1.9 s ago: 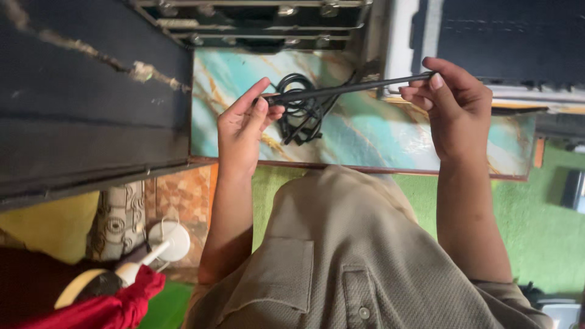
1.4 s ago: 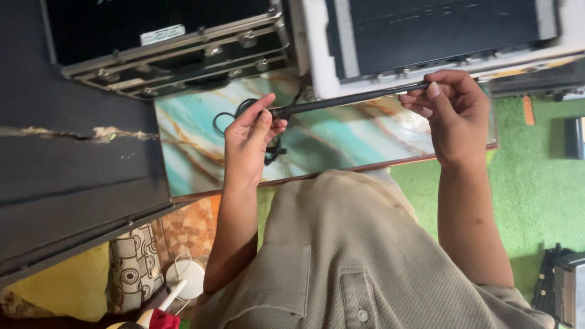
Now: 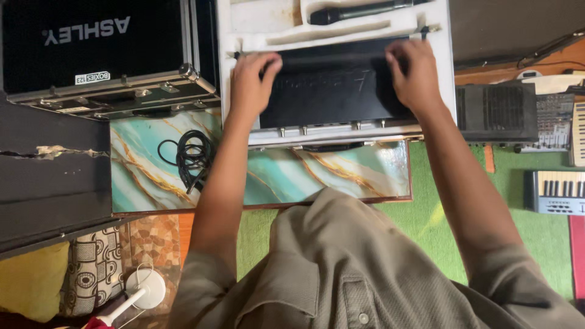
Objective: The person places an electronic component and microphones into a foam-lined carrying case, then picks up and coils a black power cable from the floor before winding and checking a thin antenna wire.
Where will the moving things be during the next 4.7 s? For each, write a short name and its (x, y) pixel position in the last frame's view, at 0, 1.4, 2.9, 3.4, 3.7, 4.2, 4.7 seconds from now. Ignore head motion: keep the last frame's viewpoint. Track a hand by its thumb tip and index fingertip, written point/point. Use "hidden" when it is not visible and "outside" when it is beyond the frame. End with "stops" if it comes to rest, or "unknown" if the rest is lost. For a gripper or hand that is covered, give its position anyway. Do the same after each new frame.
black rod antenna: hidden (195, 163) (195, 163) (218, 146) (217, 149) (130, 194) (102, 222)
left hand: (278, 65)/(276, 60) (284, 72)/(277, 58) (190, 187)/(185, 178) (209, 175)/(202, 166) (205, 175)/(200, 166) (126, 199)/(115, 190) (101, 221)/(81, 216)
right hand: (391, 58)/(390, 54) (374, 50)/(378, 33) (199, 173)/(189, 171) (216, 168)/(212, 164) (213, 169)/(206, 163) (145, 190)/(130, 184) (122, 210)/(105, 206)

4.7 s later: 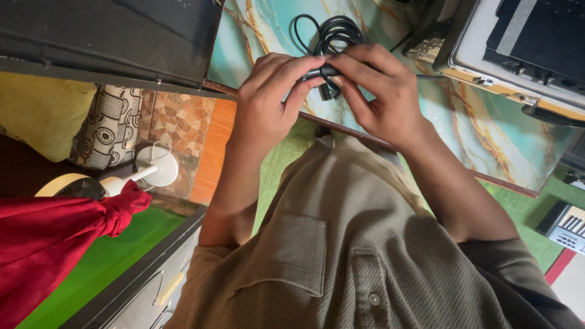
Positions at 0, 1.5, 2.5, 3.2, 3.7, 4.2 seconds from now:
black rod antenna: (366, 74) (552, 78) outside outside outside outside
left hand: (316, 77)/(317, 57) (505, 90)/(537, 69) outside outside outside outside
right hand: (336, 77)/(333, 60) (584, 83)/outside outside outside outside outside

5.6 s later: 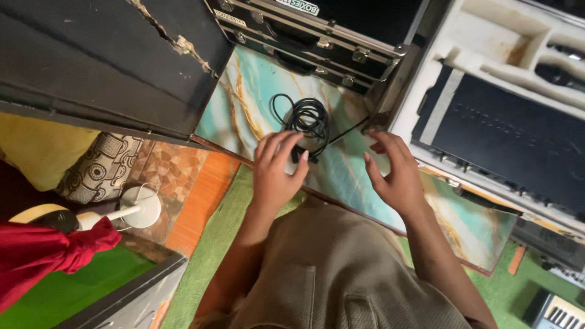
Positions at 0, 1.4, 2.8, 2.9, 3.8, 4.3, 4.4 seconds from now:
black rod antenna: (340, 136) (327, 146) (457, 166) (477, 172) (518, 173) (497, 128) (501, 115)
left hand: (304, 155)/(298, 135) (309, 165)/(307, 154) (456, 167)/(460, 165) (475, 176)/(476, 173) (478, 161)/(477, 156) (458, 110)/(458, 105) (458, 100)/(458, 96)
right hand: (366, 157)/(372, 133) (324, 156)/(322, 145) (469, 183)/(476, 174) (491, 185)/(502, 179) (568, 192)/(568, 185) (540, 155)/(546, 148) (547, 141)/(552, 134)

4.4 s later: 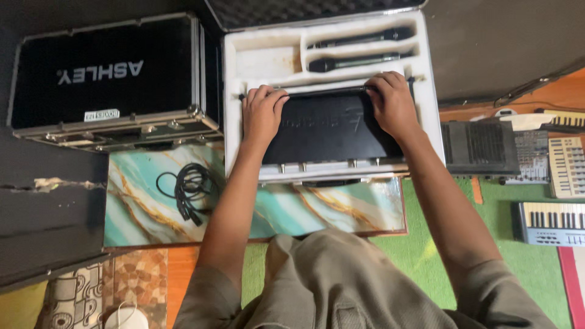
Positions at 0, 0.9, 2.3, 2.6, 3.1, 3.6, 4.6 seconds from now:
black rod antenna: (326, 90) (326, 82) (321, 74) (332, 61) stops
coiled black cable: (190, 188) (190, 188) (190, 188) (190, 188) (190, 188) (190, 188) (209, 165)
left hand: (286, 99)/(284, 95) (282, 88)/(280, 81) (287, 86)/(281, 79) (283, 139)/(275, 121) (253, 223)/(241, 209) (164, 244)/(155, 233) (194, 161)/(179, 143)
right hand: (371, 92)/(370, 85) (370, 80)/(371, 70) (364, 75)/(369, 70) (351, 108)/(353, 96) (302, 194)/(293, 179) (233, 202)/(225, 189) (222, 156)/(222, 142)

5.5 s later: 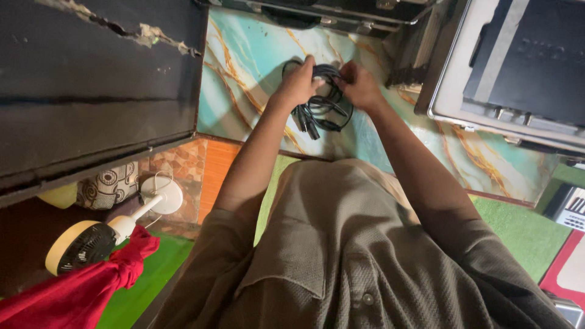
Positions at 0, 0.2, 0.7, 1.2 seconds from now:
coiled black cable: (322, 94) (320, 92) (344, 77) (386, 56)
left hand: (321, 82)/(311, 69) (318, 73)/(314, 67) (334, 56)/(333, 46) (385, 24)/(389, 18)
right hand: (336, 82)/(341, 74) (334, 82)/(335, 69) (347, 64)/(345, 63) (402, 30)/(393, 20)

